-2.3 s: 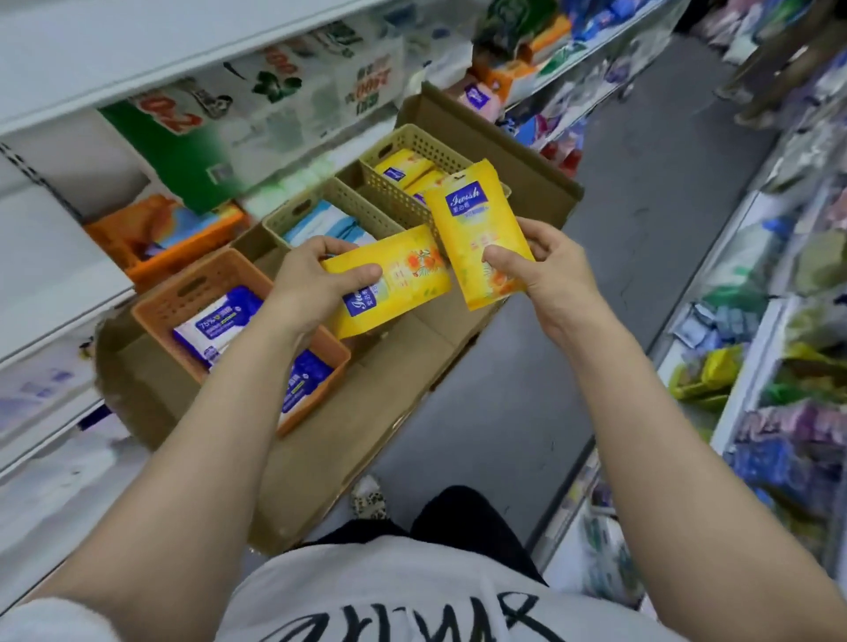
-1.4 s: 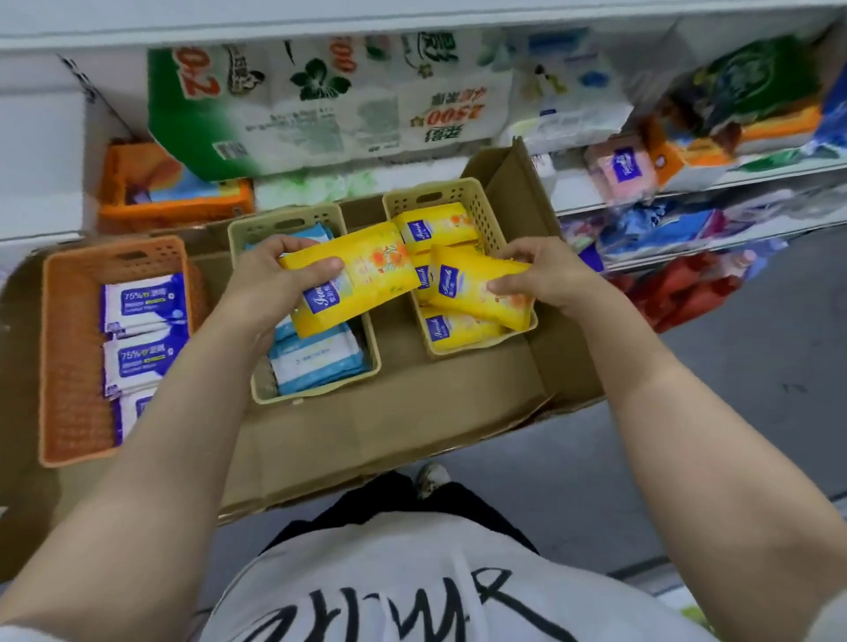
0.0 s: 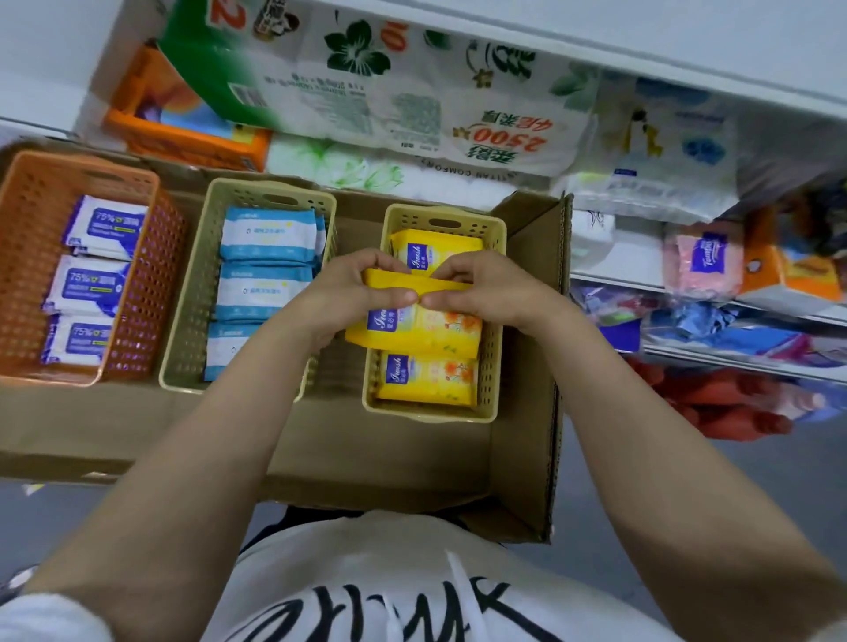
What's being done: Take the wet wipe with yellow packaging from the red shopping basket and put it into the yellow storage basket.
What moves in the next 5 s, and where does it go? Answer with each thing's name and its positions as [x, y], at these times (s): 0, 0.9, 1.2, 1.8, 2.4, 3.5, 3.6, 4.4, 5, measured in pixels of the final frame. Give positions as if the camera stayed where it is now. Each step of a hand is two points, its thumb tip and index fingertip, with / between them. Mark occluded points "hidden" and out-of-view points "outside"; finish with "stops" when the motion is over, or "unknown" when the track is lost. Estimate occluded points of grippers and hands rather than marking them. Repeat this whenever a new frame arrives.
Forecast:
yellow wet wipe pack: [416, 318] [429, 250] [426, 248] [424, 250] stops
left hand: [417, 293]/[405, 267] [383, 299]/[379, 276] [383, 296]/[380, 276] [380, 296]/[375, 275] [140, 331]/[128, 293] outside outside outside outside
right hand: [420, 301]/[425, 284] [431, 238]/[444, 216] [427, 257]/[440, 226] [418, 262]/[430, 228] [332, 301]/[344, 247] outside outside outside outside

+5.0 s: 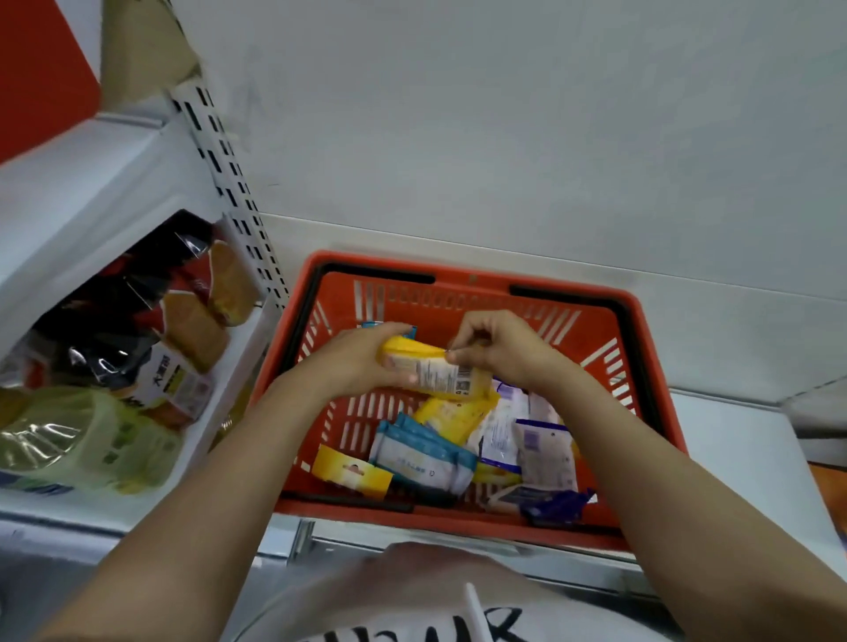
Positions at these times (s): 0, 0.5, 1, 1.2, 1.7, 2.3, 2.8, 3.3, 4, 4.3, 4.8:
yellow wet wipe pack: [437, 369] [511, 369] [551, 387] [554, 375] [499, 336] [491, 383] outside outside outside outside outside
yellow wet wipe pack: [454, 416] [454, 416] [459, 410] [455, 397] [426, 340] [422, 413] outside outside outside outside outside
left hand: [414, 377]/[410, 329] [448, 356]/[468, 319] [477, 407]/[453, 377] [477, 383]/[463, 376] [423, 327]/[417, 331] [438, 289]/[432, 346] outside outside outside outside outside
right hand: [447, 364]/[456, 357] [496, 341]/[511, 366] [536, 368]/[552, 371] [546, 356]/[555, 366] [511, 319]/[494, 328] [511, 376]/[498, 359] outside outside outside outside outside

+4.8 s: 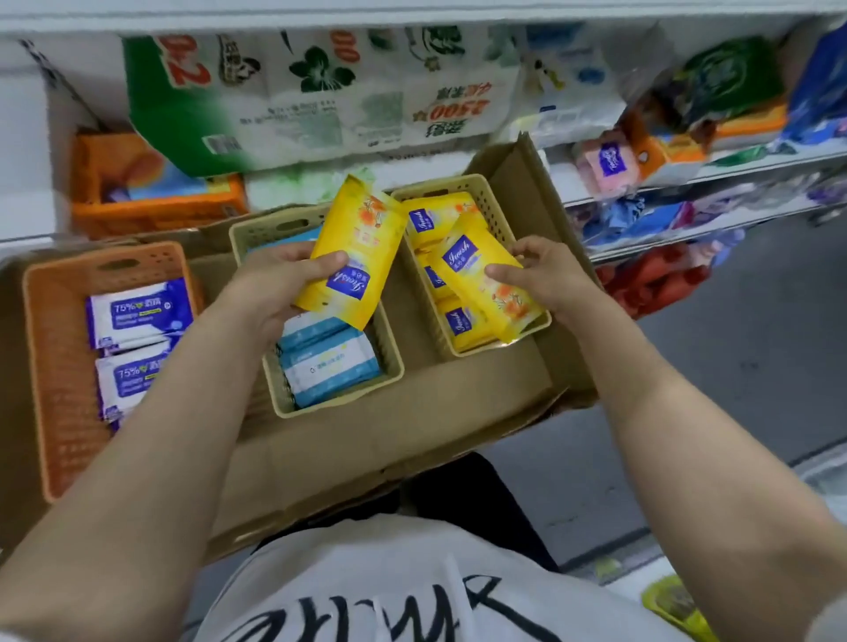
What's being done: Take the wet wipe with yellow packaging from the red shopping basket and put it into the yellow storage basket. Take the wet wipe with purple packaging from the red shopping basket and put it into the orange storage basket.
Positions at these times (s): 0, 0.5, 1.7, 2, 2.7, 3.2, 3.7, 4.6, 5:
yellow wet wipe pack: [484, 277] [464, 261] stops
yellow wet wipe pack: [353, 252] [392, 249] [490, 310] [486, 313] [493, 310] stops
left hand: [351, 255]/[339, 251] [379, 249]/[359, 250] [443, 305]/[425, 296] [441, 307]/[420, 287] [401, 283]/[377, 275] outside outside unknown
right hand: [485, 272]/[500, 260] [456, 253]/[449, 234] [481, 302]/[467, 288] [479, 303]/[466, 283] [472, 252]/[461, 231] [93, 447]/[75, 386] outside unknown

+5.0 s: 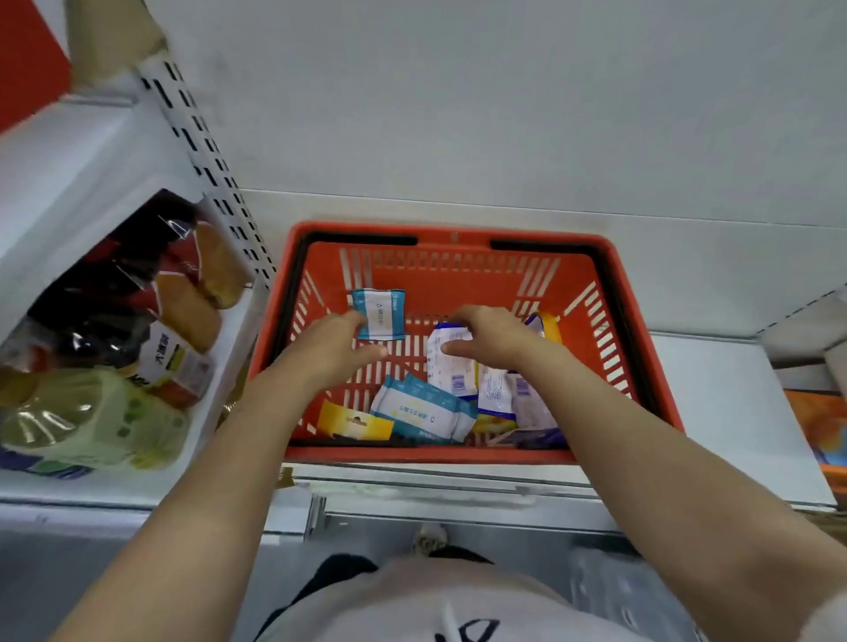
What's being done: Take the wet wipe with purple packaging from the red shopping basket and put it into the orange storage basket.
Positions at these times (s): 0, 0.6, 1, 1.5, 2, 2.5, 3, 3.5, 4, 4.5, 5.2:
purple and white wet wipe pack: [451, 363] [441, 331] [465, 333] [573, 341] [573, 351] [523, 294] [616, 389] outside outside outside outside
purple and white wet wipe pack: [496, 390] [496, 390] [496, 390] [499, 384] [488, 357] [434, 289] [520, 339] outside outside outside outside
left hand: [386, 348]/[368, 315] [420, 301]/[403, 302] [448, 316]/[441, 281] [517, 353]/[494, 334] [479, 341]/[471, 332] [435, 272]/[423, 272] [515, 336]/[511, 300] outside outside outside outside
right hand: [442, 347]/[451, 324] [439, 336]/[447, 321] [481, 321]/[472, 296] [573, 333]/[599, 322] [572, 339]/[597, 329] [531, 289]/[551, 282] [631, 392]/[712, 355] outside outside outside outside

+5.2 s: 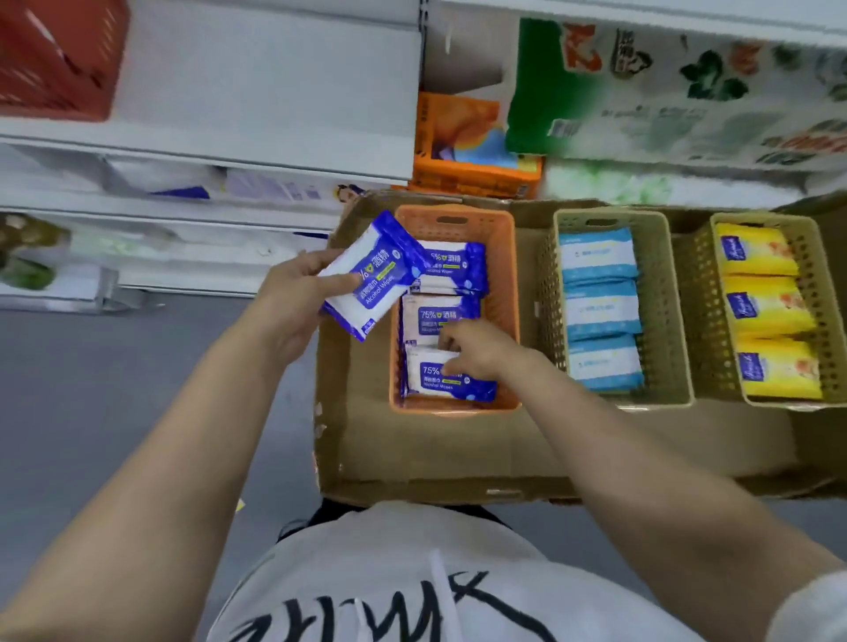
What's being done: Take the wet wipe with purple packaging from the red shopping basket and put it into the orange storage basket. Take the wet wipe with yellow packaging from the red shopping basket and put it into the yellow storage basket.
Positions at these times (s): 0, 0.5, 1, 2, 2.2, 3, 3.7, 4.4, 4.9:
purple and white wet wipe pack: [375, 274] [369, 293] [435, 288] [441, 310] stops
yellow wet wipe pack: outside outside outside outside outside outside outside [12, 46] outside
left hand: [360, 282]/[355, 262] [357, 278]/[340, 275] [424, 264]/[416, 258] [401, 296]/[390, 282] [401, 296]/[389, 279] outside outside outside outside
right hand: [443, 374]/[442, 351] [444, 360]/[443, 339] [433, 261]/[432, 244] [433, 366]/[431, 338] [435, 366]/[438, 338] [217, 261]/[242, 214] outside outside/[42, 9] outside

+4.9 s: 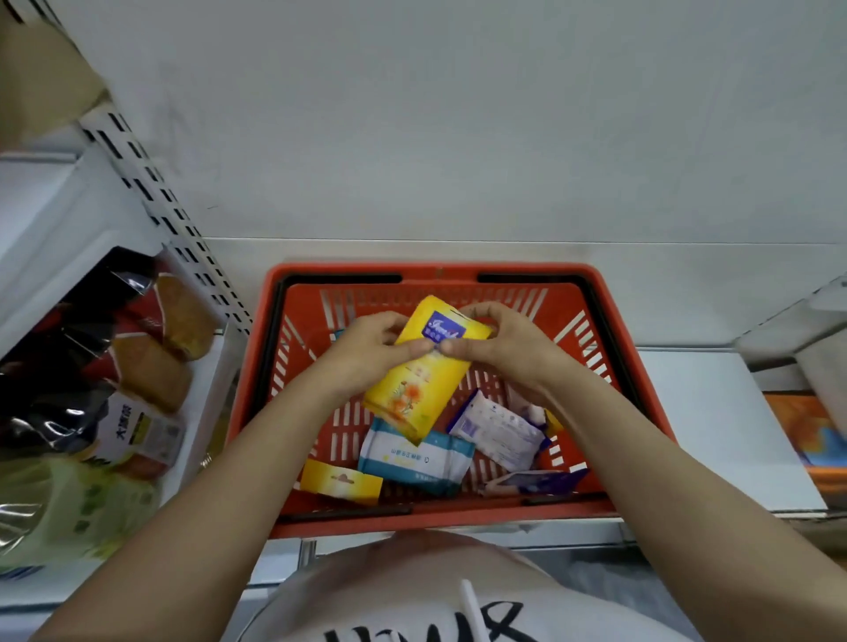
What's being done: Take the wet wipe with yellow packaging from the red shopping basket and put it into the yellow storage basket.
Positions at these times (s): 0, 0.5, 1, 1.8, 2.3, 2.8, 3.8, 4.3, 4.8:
yellow wet wipe pack: [425, 367] [440, 388] [457, 341] [475, 320] [547, 341] outside outside outside outside
yellow wet wipe pack: [340, 482] [340, 482] [374, 368] [403, 348] [498, 362] outside outside outside outside
left hand: [434, 345]/[425, 330] [364, 493]/[362, 473] [349, 334]/[342, 342] [373, 282]/[371, 289] [481, 295]/[465, 279] outside outside outside outside
right hand: [437, 352]/[454, 322] [443, 366]/[445, 370] [477, 315]/[462, 285] [459, 320]/[461, 297] [505, 365]/[521, 365] outside outside outside outside

